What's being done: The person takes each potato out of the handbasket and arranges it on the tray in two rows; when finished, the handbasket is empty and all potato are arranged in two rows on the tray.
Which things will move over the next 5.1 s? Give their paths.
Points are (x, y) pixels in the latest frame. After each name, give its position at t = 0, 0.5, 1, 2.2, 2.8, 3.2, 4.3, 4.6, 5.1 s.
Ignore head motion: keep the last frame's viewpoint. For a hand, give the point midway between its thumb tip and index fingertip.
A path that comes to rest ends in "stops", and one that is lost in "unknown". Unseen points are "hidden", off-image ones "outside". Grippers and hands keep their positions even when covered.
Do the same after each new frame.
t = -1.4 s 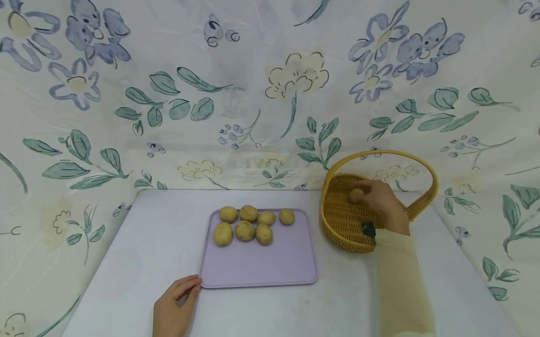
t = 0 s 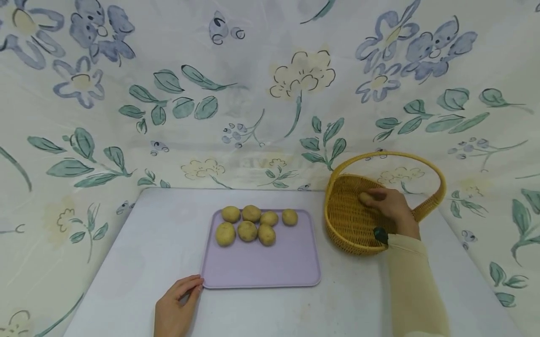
small yellow potato: (366, 198) (366, 198) (365, 199) (362, 198) (364, 194) (364, 201) (344, 205) (334, 206) (311, 209)
right hand: (361, 196) (360, 195) (359, 197) (357, 195) (362, 192) (364, 201) (343, 207) (331, 207) (308, 210)

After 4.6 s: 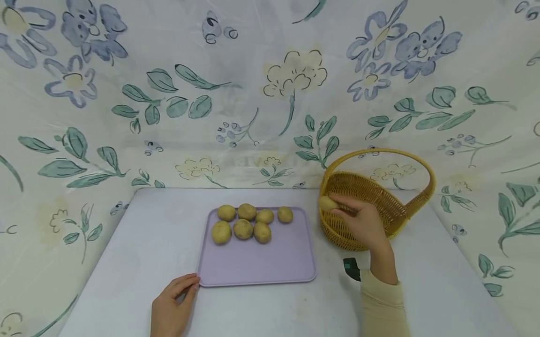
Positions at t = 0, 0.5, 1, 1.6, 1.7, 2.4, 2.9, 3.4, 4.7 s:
small yellow potato: (327, 203) (304, 205) (291, 209) (289, 211) (289, 212) (287, 215) (284, 218) (282, 222) (281, 227)
right hand: (325, 204) (303, 207) (289, 210) (287, 212) (286, 213) (283, 216) (279, 219) (277, 222) (275, 227)

